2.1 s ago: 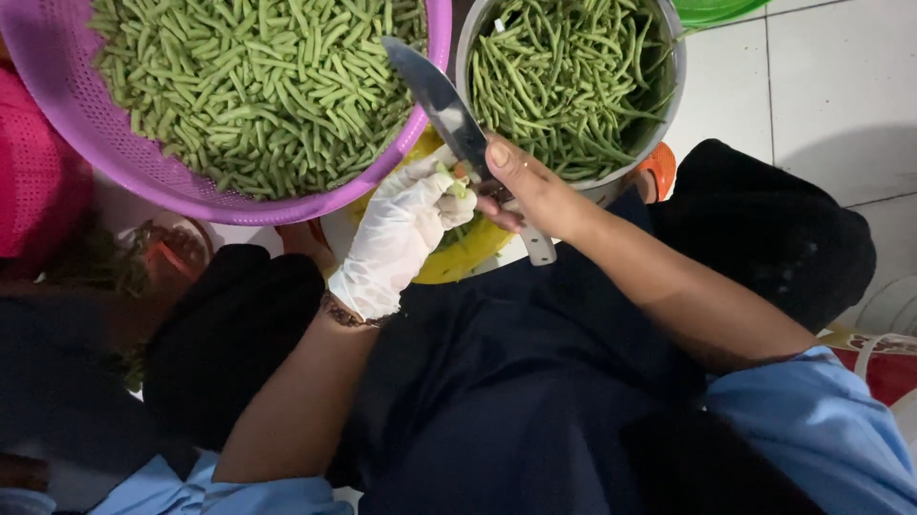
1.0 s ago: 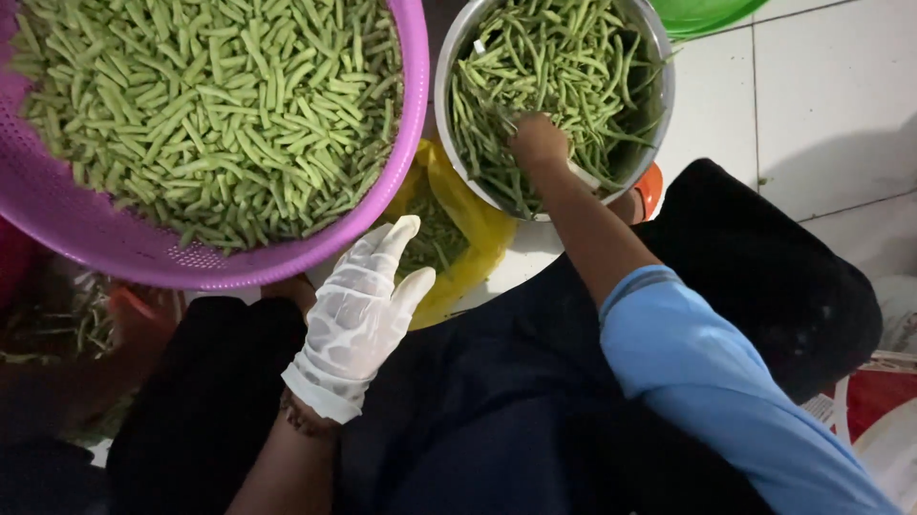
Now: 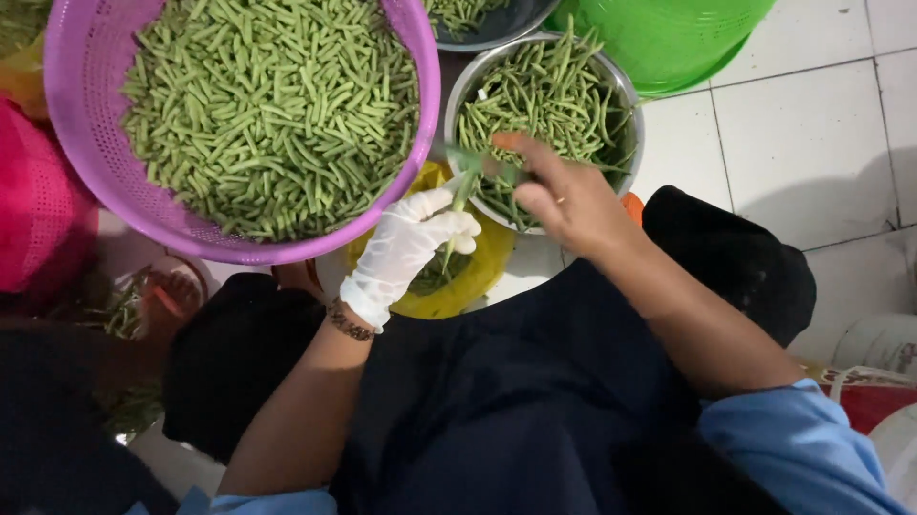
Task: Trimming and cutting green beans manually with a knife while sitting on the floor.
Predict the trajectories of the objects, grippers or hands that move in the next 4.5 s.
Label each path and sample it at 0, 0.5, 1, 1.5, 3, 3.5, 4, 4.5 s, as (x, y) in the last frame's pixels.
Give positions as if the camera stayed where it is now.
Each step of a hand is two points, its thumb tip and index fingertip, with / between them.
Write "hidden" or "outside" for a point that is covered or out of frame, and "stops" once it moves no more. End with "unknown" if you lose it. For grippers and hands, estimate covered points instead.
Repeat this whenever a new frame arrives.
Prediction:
steel kitchen knife: (507, 172) (490, 142) (480, 184) (447, 212) (389, 158) (461, 166) (462, 222) (513, 189)
green bean pod: (460, 203) (467, 194) (411, 183) (426, 168) (357, 172) (424, 179) hidden hidden
left hand: (472, 218)/(467, 190) (471, 218)/(466, 192) (416, 181)/(423, 153) (419, 197)/(414, 181) (371, 166)/(342, 151) (423, 180)/(418, 160) (315, 151)/(272, 105) (354, 177)/(335, 120)
right hand: (522, 184)/(506, 132) (514, 142)/(494, 177) (511, 202)/(486, 206) (472, 227)/(440, 180) (412, 164)/(387, 138) (480, 120)/(448, 193) (458, 194)/(444, 196) (509, 139)/(523, 134)

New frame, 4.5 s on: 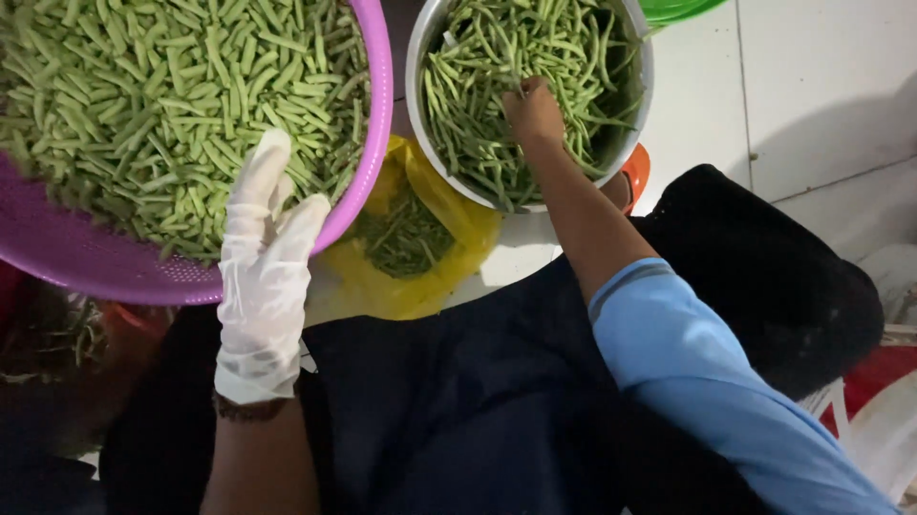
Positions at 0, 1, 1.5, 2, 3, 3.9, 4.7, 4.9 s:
steel kitchen knife: (516, 181) (658, 86) (689, 58) (570, 138) (495, 199) (431, 238) (336, 201) (353, 179)
green bean pod: hidden (619, 46) (662, 7) (507, 119) (477, 214) hidden (314, 203) (318, 204)
left hand: (319, 216)/(283, 149) (475, 212)/(484, 165) (513, 191)/(526, 145) (511, 137)/(493, 95) (476, 241)/(471, 211) (415, 243)/(427, 228) (337, 226)/(292, 149) (354, 235)/(307, 166)
right hand: (508, 99)/(524, 92) (625, 85)/(627, 87) (638, 68)/(643, 53) (535, 189)/(544, 157) (511, 219)/(497, 166) (439, 250)/(404, 189) (342, 232)/(326, 135) (361, 185)/(326, 177)

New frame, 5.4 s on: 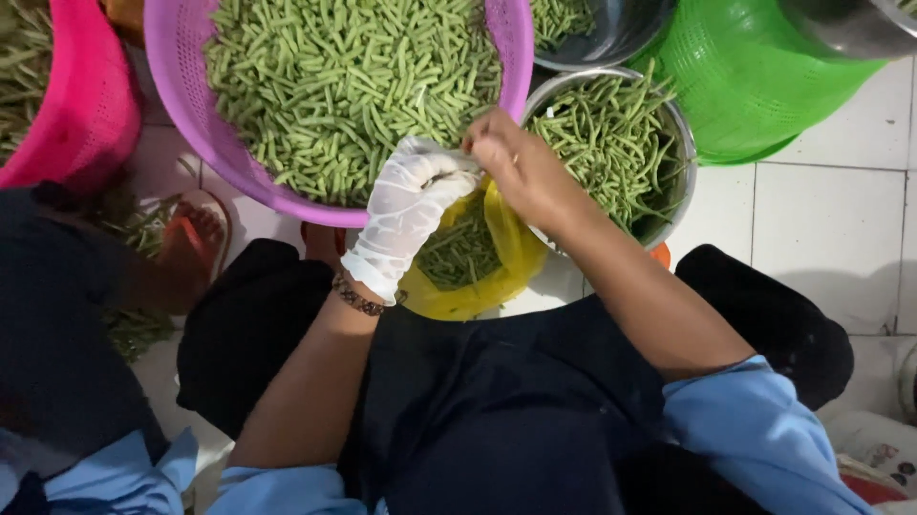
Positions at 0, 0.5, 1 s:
steel kitchen knife: (470, 157) (458, 139) (529, 151)
green bean pod: (456, 156) (452, 127) (463, 171)
left hand: (472, 178)/(468, 164) (420, 137)/(415, 130) (444, 163)/(455, 130)
right hand: (478, 143)/(469, 138) (473, 152)/(457, 108) (552, 130)/(503, 170)

